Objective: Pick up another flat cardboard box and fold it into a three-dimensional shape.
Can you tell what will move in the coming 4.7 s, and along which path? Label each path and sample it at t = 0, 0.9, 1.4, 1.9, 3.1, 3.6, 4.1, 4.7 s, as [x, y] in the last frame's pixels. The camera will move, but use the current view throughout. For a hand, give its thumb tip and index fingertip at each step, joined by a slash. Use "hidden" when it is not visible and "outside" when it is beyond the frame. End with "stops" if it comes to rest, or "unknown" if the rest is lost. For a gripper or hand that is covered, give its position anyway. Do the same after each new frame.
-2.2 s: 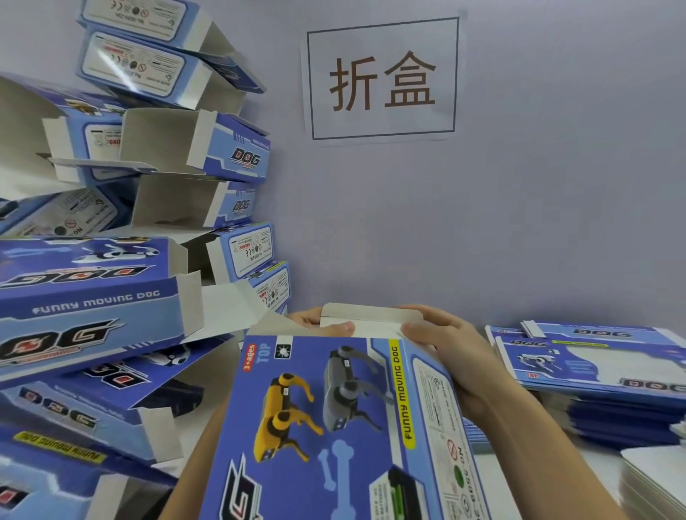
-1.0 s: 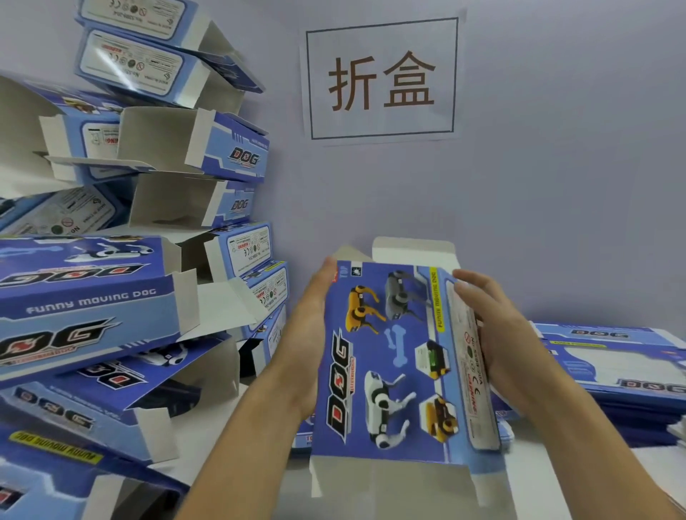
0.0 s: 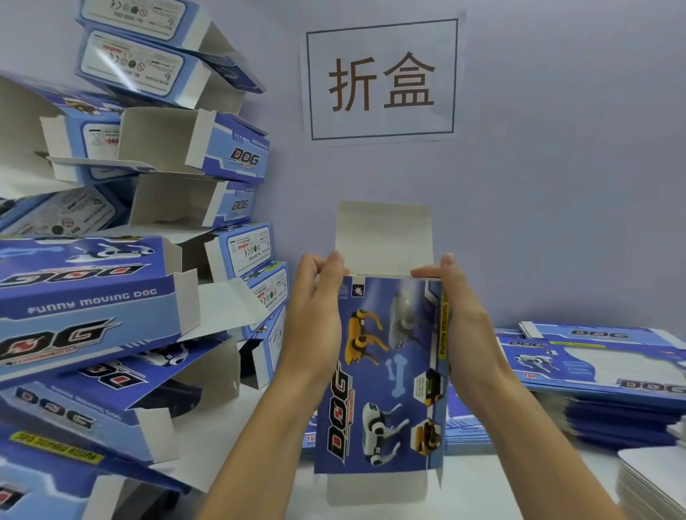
blue robot dog toy box: [384, 373] [380, 377] [378, 374] [378, 375] [379, 374] [382, 375] [377, 377] [370, 379]
left hand: [342, 246]/[345, 282] [318, 262]/[351, 267] [352, 261]/[354, 267] [350, 262]/[352, 272] [348, 267]/[349, 284] [340, 268]/[356, 275] [328, 231]/[343, 244] [329, 260]/[356, 266]
right hand: [434, 258]/[404, 278] [458, 262]/[408, 266] [414, 272]/[405, 267] [414, 261]/[402, 274] [416, 288]/[420, 296] [421, 289]/[415, 287] [388, 310]/[413, 250] [387, 313]/[397, 275]

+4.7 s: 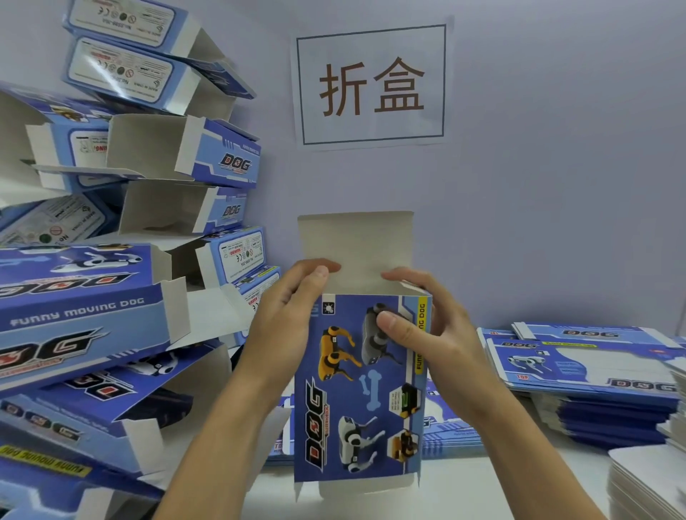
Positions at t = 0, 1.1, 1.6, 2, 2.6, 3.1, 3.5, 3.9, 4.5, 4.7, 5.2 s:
blue robot dog toy box: [361, 384] [385, 384] [381, 383] [377, 382] [382, 383] [385, 381] [388, 383] [393, 385] [395, 387] [395, 386] [335, 292]
left hand: [319, 265]/[346, 271] [340, 279]/[341, 247] [344, 278]/[337, 286] [342, 269]/[344, 269] [350, 280]/[357, 279] [374, 285]/[371, 265] [359, 272]/[368, 271] [372, 272]/[386, 280] [390, 292]/[398, 289] [409, 309]/[396, 270] [292, 250]/[268, 247]
right hand: [377, 318]/[387, 280] [423, 297]/[414, 256] [418, 277]/[399, 285] [419, 273]/[406, 270] [425, 292]/[415, 290] [429, 286]/[418, 290] [428, 279]/[418, 287] [435, 277]/[423, 288] [436, 278]/[422, 287] [443, 271]/[419, 275] [353, 388]/[334, 410]

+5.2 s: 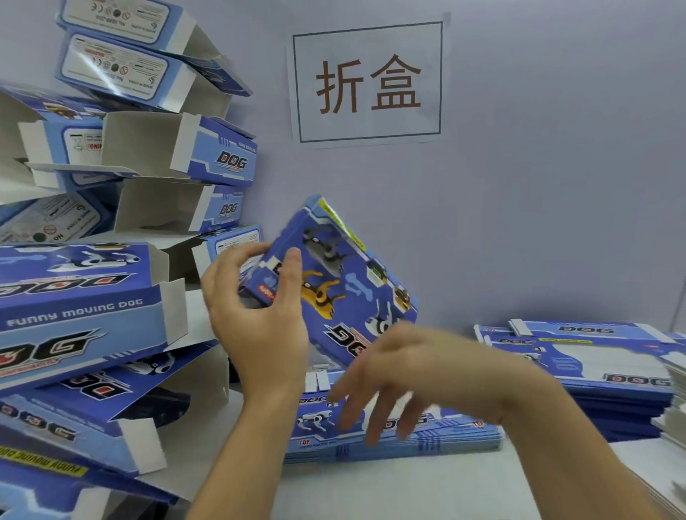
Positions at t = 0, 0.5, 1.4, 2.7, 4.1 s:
blue robot dog toy box: [332, 289] [440, 253] [381, 397] [367, 432] [405, 453]
left hand: [289, 248]/[265, 245] [428, 320]/[351, 264] [363, 306]/[354, 301] [305, 332]/[328, 351] [351, 318]/[364, 314]
right hand: [351, 384]/[332, 407] [464, 253]/[456, 243] [398, 311]/[395, 307] [413, 337]/[387, 355] [402, 325]/[388, 321]

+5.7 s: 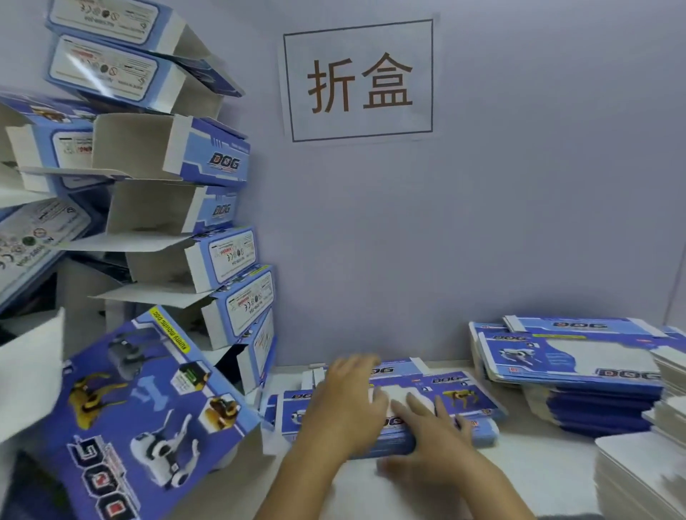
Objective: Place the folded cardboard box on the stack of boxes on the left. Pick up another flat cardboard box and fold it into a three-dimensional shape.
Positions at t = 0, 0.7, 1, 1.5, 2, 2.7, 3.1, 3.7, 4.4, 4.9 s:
blue robot dog toy box: [391, 405] [413, 291] [398, 286] [394, 286] [389, 298] [376, 317] [386, 321] [353, 354] [360, 370] [374, 379]
left hand: [379, 382]/[380, 355] [365, 332]/[359, 310] [340, 286]/[322, 272] [382, 302]/[363, 288] [394, 315]/[331, 288] [342, 270]/[346, 274] [368, 290]/[358, 274] [301, 271]/[307, 258] [315, 255]/[302, 241] [321, 256]/[349, 277]
right hand: [375, 441]/[386, 388] [464, 291]/[457, 314] [453, 282]/[442, 276] [422, 289]/[416, 280] [410, 282]/[455, 260] [402, 315]/[404, 283] [420, 282]/[418, 250] [378, 299]/[386, 275] [391, 289]/[411, 235] [410, 284]/[390, 264]

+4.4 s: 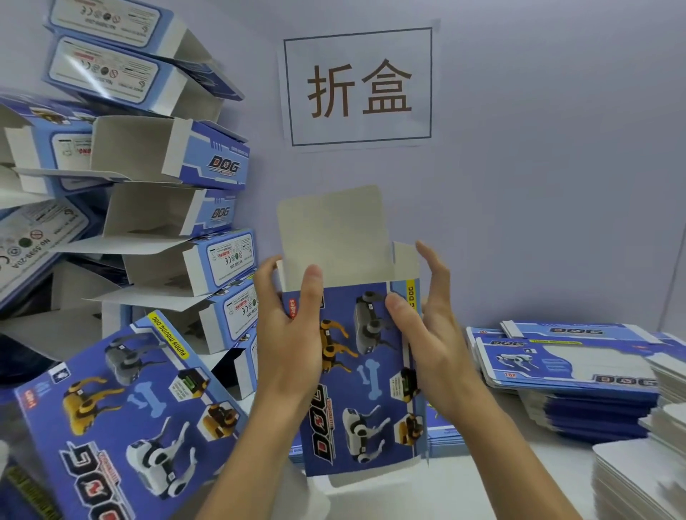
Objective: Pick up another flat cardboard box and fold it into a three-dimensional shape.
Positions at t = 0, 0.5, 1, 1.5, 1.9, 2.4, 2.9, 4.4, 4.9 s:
blue robot dog toy box: [359, 375] [372, 385] [383, 392] [378, 392] [375, 393] [369, 383] [406, 380] [350, 441] [341, 446]
left hand: [316, 260]/[302, 246] [321, 261]/[348, 282] [333, 288]/[355, 281] [325, 288]/[334, 276] [327, 290]/[335, 253] [310, 274]/[342, 280] [322, 263]/[349, 256] unknown
right hand: [390, 295]/[411, 241] [409, 289]/[389, 269] [426, 288]/[408, 280] [420, 289]/[411, 272] [422, 292]/[412, 249] [443, 284]/[406, 282] [451, 257]/[452, 229] [388, 317]/[379, 302] [384, 319]/[381, 306]

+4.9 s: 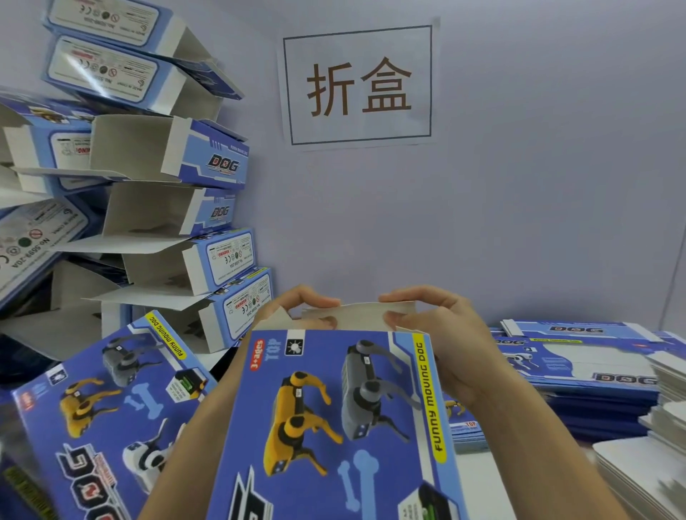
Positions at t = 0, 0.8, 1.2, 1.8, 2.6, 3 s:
blue robot dog toy box: [341, 445] [383, 359] [382, 352] [364, 385] stops
right hand: [384, 317]/[380, 305] [406, 267]/[394, 247] [433, 243]/[404, 247] [403, 294]/[386, 259] [392, 277]/[390, 277] [394, 285]/[392, 281]

